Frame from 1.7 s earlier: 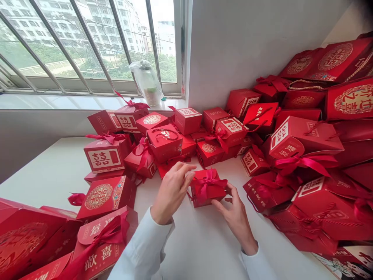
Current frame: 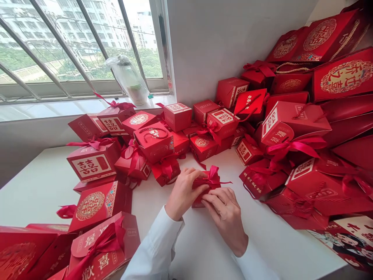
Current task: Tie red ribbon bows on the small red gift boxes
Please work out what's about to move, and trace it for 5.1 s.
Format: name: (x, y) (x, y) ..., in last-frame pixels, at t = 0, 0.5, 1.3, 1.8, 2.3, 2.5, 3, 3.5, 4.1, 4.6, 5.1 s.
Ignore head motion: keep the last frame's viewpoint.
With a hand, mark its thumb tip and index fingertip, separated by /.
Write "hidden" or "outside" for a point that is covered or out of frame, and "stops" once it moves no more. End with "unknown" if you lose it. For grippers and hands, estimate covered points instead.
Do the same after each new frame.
left hand: (207, 184)/(209, 181) (207, 182)/(207, 184) (207, 184)/(208, 187) (208, 185)/(207, 188) (206, 185)/(207, 187) (198, 182)/(203, 173) (191, 183)/(194, 183) (193, 179)/(193, 185) (199, 175)/(200, 172) (197, 177)/(198, 167) (193, 180)/(200, 168)
right hand: (207, 199)/(201, 197) (208, 196)/(203, 192) (201, 203)/(193, 201) (208, 201)/(207, 194) (224, 199)/(215, 198) (220, 202)/(217, 204) (217, 189)/(217, 190) (218, 190)/(215, 191) (220, 194)/(215, 194) (221, 195)/(215, 195) (222, 196)/(216, 197)

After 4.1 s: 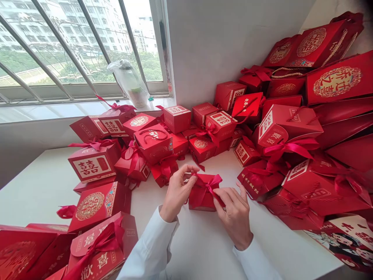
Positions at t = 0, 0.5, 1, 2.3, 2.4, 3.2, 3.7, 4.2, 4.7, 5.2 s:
small red gift box with ribbon bow and cord handles: (204, 192) (204, 192) (204, 192) (205, 195) (204, 194) (204, 197) (206, 199) stops
left hand: (197, 176)/(198, 172) (196, 178)/(197, 168) (192, 181)/(198, 169) (188, 179)/(199, 174) (188, 179)/(199, 175) (191, 179)/(198, 172) (195, 182)/(207, 180) (199, 184)/(209, 185) (193, 188)/(210, 185) (194, 183)/(207, 186)
right hand: (218, 194)/(212, 194) (219, 195)/(213, 195) (219, 196)/(214, 197) (222, 202)/(215, 203) (222, 203)/(214, 203) (232, 194)/(229, 188) (220, 181)/(217, 180) (227, 192)/(227, 185) (224, 198)/(226, 187) (225, 197)/(226, 184)

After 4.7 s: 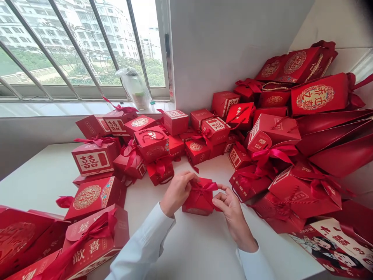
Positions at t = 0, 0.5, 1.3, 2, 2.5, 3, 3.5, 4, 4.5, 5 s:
small red gift box with ribbon bow and cord handles: (199, 197) (199, 197) (198, 197) (199, 193) (198, 193) (203, 190) (207, 183) (207, 184) (207, 183) (204, 185)
left hand: (185, 186)/(200, 185) (186, 182)/(198, 185) (193, 185)/(203, 189) (185, 177)/(190, 174) (188, 212)/(193, 168) (194, 213)/(193, 167) (200, 203)/(201, 170) (196, 197)/(192, 191) (183, 168)/(179, 174) (180, 171)/(180, 174)
right hand: (212, 197)/(216, 187) (213, 196)/(216, 184) (208, 180)/(209, 175) (218, 176)/(213, 169) (203, 213)/(215, 167) (208, 210)/(214, 167) (210, 197)/(213, 166) (211, 196)/(212, 168) (212, 197)/(214, 167) (215, 199)/(211, 169)

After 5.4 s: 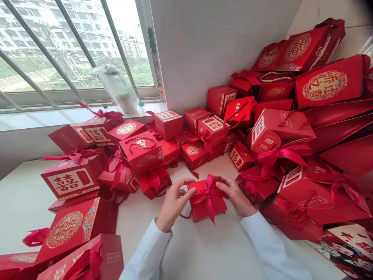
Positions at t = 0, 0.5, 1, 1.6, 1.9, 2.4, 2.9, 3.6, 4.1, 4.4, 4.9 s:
left hand: (197, 188)/(196, 183) (196, 187)/(195, 184) (190, 184)/(193, 185) (197, 196)/(208, 194) (200, 196)/(212, 195) (193, 194)/(201, 188) (194, 197)/(205, 196) (195, 196)/(201, 190) (201, 197)/(205, 198) (207, 197)/(214, 200) (205, 196)/(212, 199)
right hand: (216, 182)/(210, 178) (211, 183)/(208, 179) (210, 181)/(206, 178) (210, 179)/(206, 178) (207, 181)/(205, 183) (219, 182)/(214, 179) (221, 194)/(222, 178) (226, 184)/(221, 183) (224, 187)/(221, 187) (215, 228)/(210, 217) (220, 221)/(210, 223)

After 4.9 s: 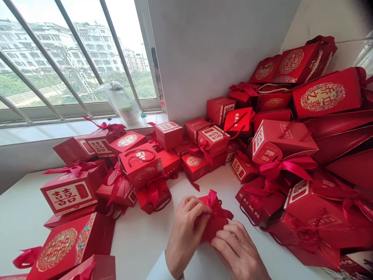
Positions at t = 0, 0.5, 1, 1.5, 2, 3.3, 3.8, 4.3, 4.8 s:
small red gift box with ribbon bow and cord handles: (213, 218) (213, 218) (213, 219) (209, 221) (212, 227) (209, 241) (205, 239) stops
left hand: (206, 212)/(214, 216) (207, 211)/(214, 218) (207, 212)/(214, 218) (187, 198)/(193, 200) (201, 221)/(197, 204) (177, 217)/(176, 214) (196, 208)/(196, 210) (211, 207)/(209, 213) (207, 208)/(204, 217)
right hand: (222, 243)/(212, 245) (220, 243)/(213, 249) (219, 243)/(215, 252) (225, 212)/(221, 207) (240, 199)/(233, 196) (245, 222)/(235, 203) (233, 207)/(228, 201) (218, 204)/(211, 205) (215, 204)/(210, 206)

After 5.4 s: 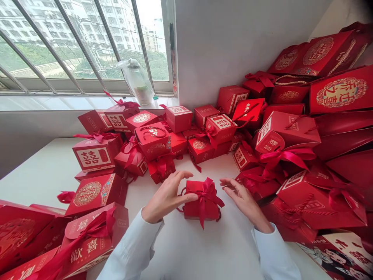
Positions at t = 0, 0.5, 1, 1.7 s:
small red gift box with ribbon bow and cord handles: (202, 200) (200, 201) (193, 203) (197, 220)
left hand: (197, 192)/(194, 178) (183, 186)/(188, 187) (157, 186)/(159, 177) (204, 209)/(208, 193)
right hand: (224, 187)/(219, 181) (214, 197)/(212, 193) (241, 184)/(237, 179) (209, 208)/(192, 188)

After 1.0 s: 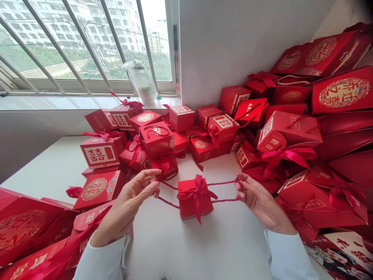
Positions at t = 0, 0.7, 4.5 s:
small red gift box with ribbon bow and cord handles: (195, 198) (199, 213) hidden
left hand: (160, 182)/(162, 174) (206, 203)/(209, 189) unknown
right hand: (242, 182)/(238, 177) (210, 203)/(194, 184) unknown

